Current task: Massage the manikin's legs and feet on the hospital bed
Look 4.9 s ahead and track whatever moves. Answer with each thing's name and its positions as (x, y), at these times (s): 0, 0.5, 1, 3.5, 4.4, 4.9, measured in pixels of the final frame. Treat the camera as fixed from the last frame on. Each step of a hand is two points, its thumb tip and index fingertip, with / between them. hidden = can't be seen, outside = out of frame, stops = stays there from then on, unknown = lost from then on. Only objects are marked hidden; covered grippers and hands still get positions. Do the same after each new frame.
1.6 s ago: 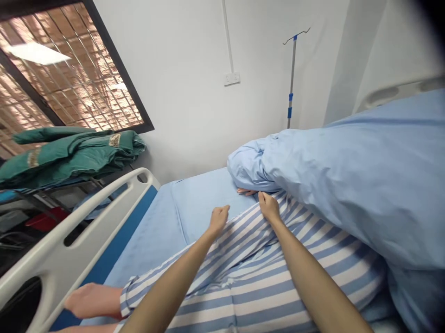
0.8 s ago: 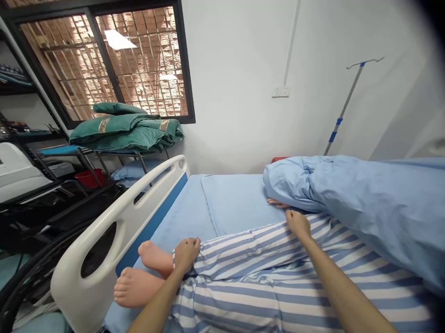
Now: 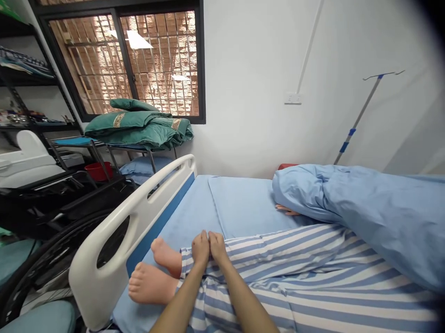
left hand: (205, 228)/(209, 238) (212, 234)/(213, 245) (233, 228)/(235, 237) unknown
right hand: (210, 233)/(209, 244) (229, 227)/(229, 240) (238, 223)/(235, 234) (309, 211)/(304, 219) (309, 215)/(304, 218) (304, 217)/(304, 221)

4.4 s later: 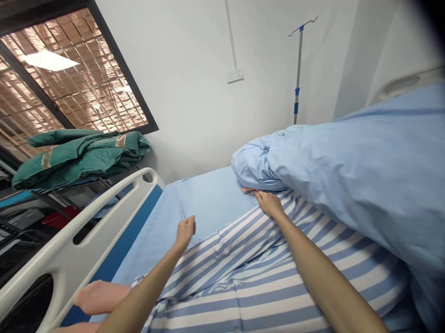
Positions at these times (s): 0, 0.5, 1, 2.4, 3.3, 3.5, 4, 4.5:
left hand: (194, 217)/(196, 231) (155, 257)/(159, 268) unknown
right hand: (257, 193)/(257, 197) (253, 198)/(257, 201) (140, 254)/(141, 267) (137, 248)/(143, 260) (153, 251)/(152, 264) (155, 250)/(152, 262) (155, 250)/(156, 262) (148, 240)/(153, 252)

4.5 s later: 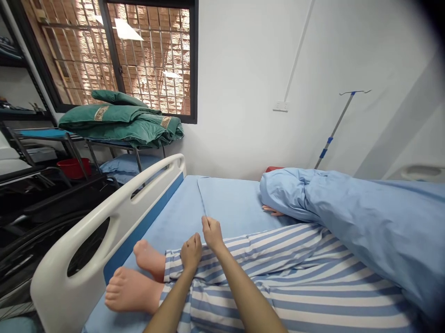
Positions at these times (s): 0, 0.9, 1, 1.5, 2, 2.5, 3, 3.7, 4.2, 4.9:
left hand: (198, 238)/(199, 241) (206, 229)/(208, 240) (207, 232)/(209, 242) (205, 233)/(209, 242) (207, 222)/(210, 231) (209, 229)/(212, 240) (214, 224)/(216, 233) (217, 226)/(218, 236) (223, 227)/(224, 236) (232, 224)/(233, 233)
right hand: (205, 220)/(203, 232) (212, 229)/(207, 238) (212, 229)/(207, 238) (209, 222)/(207, 232) (216, 226)/(210, 237) (215, 224)/(212, 235) (221, 226)/(216, 237) (223, 224)/(219, 235) (226, 222)/(222, 230) (235, 224)/(228, 232)

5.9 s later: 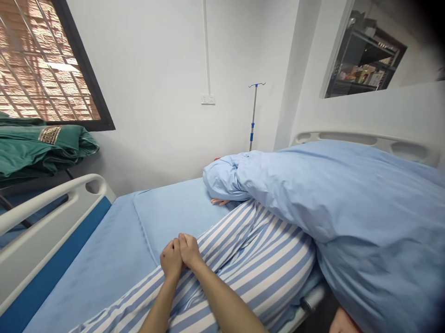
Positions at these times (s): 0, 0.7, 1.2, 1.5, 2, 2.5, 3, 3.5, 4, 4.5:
left hand: (179, 237)/(181, 247) (185, 230)/(186, 241) (194, 233)/(197, 241) (199, 224)/(202, 234) (207, 225)/(209, 231) (208, 215)/(212, 223) (211, 215)/(215, 223) (216, 208)/(220, 216) (216, 211)/(220, 220) (222, 208)/(226, 217)
right hand: (182, 233)/(177, 244) (193, 226)/(190, 237) (197, 223)/(197, 232) (202, 222)/(199, 231) (205, 217)/(205, 223) (213, 213)/(210, 223) (210, 210)/(210, 216) (219, 206)/(214, 213) (221, 205)/(220, 215) (224, 204)/(221, 212)

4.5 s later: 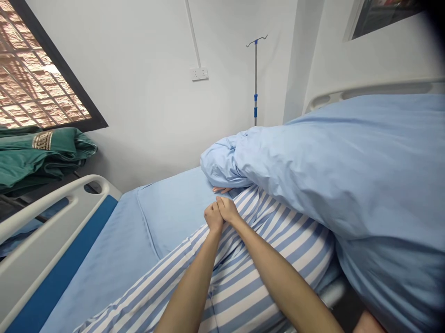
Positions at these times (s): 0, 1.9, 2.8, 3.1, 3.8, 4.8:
left hand: (216, 202)/(221, 211) outside outside unknown
right hand: (218, 197)/(216, 206) (220, 203)/(222, 205) outside outside outside outside

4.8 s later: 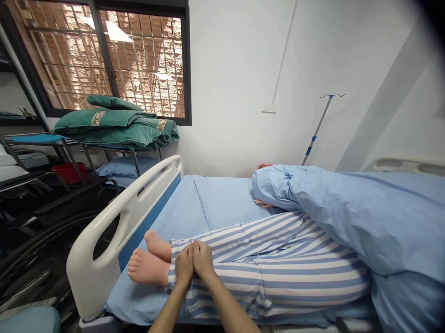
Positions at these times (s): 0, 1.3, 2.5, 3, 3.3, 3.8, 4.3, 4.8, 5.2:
left hand: (192, 248)/(196, 253) (193, 244)/(196, 254) (196, 249)/(202, 255) (198, 245)/(200, 255) (198, 243)/(201, 254) (200, 249)/(203, 257) (202, 250)/(204, 259) (199, 243)/(199, 256) (210, 240)/(208, 253)
right hand: (196, 241)/(191, 253) (200, 248)/(195, 259) (201, 243)/(198, 256) (202, 247)/(197, 258) (204, 246)/(199, 257) (203, 246)/(199, 258) (209, 249)/(207, 261) (220, 247)/(219, 260) (221, 246)/(220, 260)

